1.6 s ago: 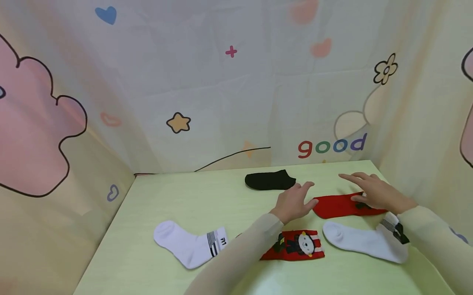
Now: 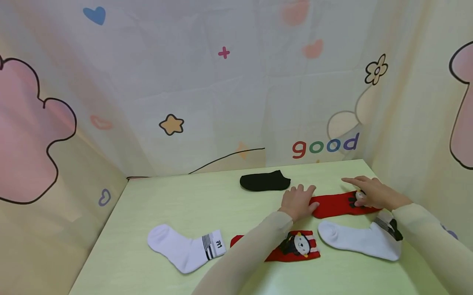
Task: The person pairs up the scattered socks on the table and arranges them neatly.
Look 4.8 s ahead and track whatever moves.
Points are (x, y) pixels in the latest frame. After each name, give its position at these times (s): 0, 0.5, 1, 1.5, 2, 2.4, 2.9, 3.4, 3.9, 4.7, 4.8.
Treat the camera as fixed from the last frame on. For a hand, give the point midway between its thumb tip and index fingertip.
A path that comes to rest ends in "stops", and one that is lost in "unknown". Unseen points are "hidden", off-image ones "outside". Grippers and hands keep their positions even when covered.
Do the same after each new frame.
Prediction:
left hand: (314, 193) (315, 195) (316, 197) (316, 201) (316, 203) (316, 203) (314, 202) (313, 201) (313, 201) (316, 196) (316, 196)
right hand: (343, 189) (345, 192) (350, 194) (351, 196) (351, 197) (351, 197) (350, 196) (355, 199) (358, 195) (359, 191) (359, 191)

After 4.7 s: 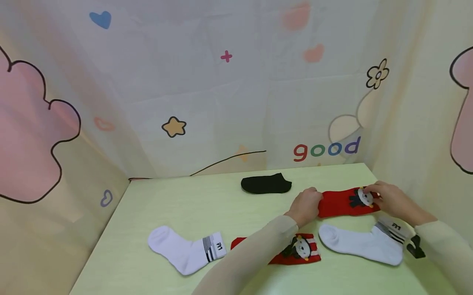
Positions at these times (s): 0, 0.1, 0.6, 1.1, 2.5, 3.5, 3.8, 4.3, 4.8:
red sock with cartoon figure: (344, 202) (344, 202) (345, 200) (346, 198) (347, 198) (342, 199) (338, 200) (331, 203) (324, 206)
left hand: (317, 199) (317, 199) (318, 198) (317, 195) (318, 192) (309, 193) (305, 194) (297, 196) (290, 200)
right hand: (360, 195) (360, 194) (362, 193) (363, 191) (365, 190) (361, 189) (358, 190) (352, 193) (346, 196)

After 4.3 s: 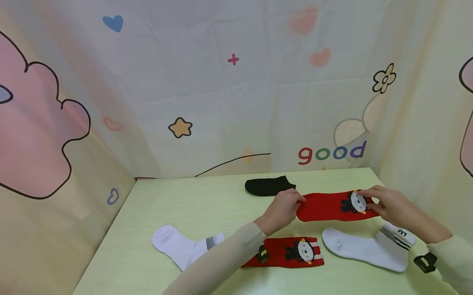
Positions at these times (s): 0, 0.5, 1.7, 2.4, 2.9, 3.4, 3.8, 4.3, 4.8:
red sock with cartoon figure: (336, 206) (328, 209) (308, 217) (292, 224) (285, 229) (278, 235) (277, 237) (278, 241) (277, 245)
left hand: (301, 199) (294, 203) (275, 210) (260, 214) (253, 218) (247, 224) (245, 226) (245, 229) (245, 232)
right hand: (357, 197) (351, 200) (332, 208) (318, 216) (312, 220) (305, 226) (304, 228) (303, 232) (303, 235)

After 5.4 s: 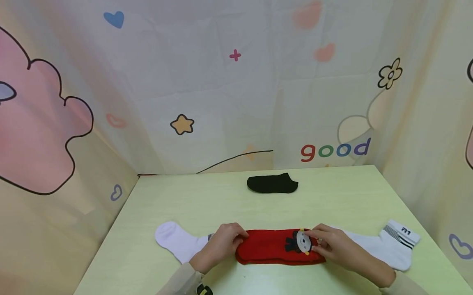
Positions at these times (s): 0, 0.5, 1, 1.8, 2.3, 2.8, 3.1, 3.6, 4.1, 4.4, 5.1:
left hand: (247, 231) (248, 232) (248, 232) (248, 233) (248, 233) (249, 232) (251, 231) (258, 233) (259, 240) (258, 244) (256, 247)
right hand: (305, 235) (304, 237) (305, 239) (306, 239) (305, 240) (306, 238) (305, 235) (299, 235) (295, 240) (296, 245) (298, 250)

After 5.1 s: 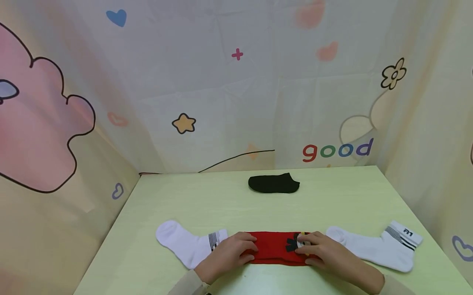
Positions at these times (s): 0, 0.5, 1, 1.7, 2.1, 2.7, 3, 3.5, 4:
red sock with cartoon figure: (280, 245) (280, 245) (280, 244) (278, 231) (276, 222) (275, 212) (274, 208) (274, 204) (273, 202)
red sock with cartoon figure: (280, 261) (280, 260) (280, 259) (278, 245) (276, 234) (275, 223) (274, 219) (274, 214) (273, 211)
left hand: (257, 247) (257, 247) (257, 245) (257, 233) (257, 225) (256, 215) (256, 211) (257, 207) (257, 205)
right hand: (299, 250) (299, 250) (299, 248) (296, 234) (295, 224) (293, 214) (293, 210) (292, 206) (291, 204)

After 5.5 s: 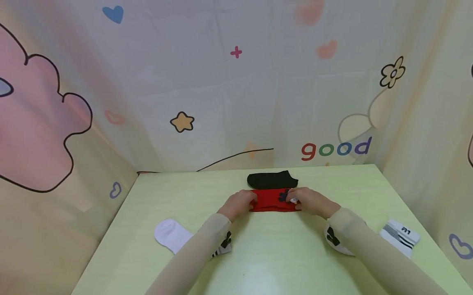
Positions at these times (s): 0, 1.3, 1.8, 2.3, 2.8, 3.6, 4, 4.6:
red sock with cartoon figure: (271, 209) (283, 206) stops
left hand: (255, 202) (244, 196) (230, 196) (212, 198) (199, 200) (186, 209) (183, 216) (182, 219)
right hand: (290, 201) (273, 200) (263, 201) (254, 205) (244, 208) (228, 218) (221, 222) (213, 231)

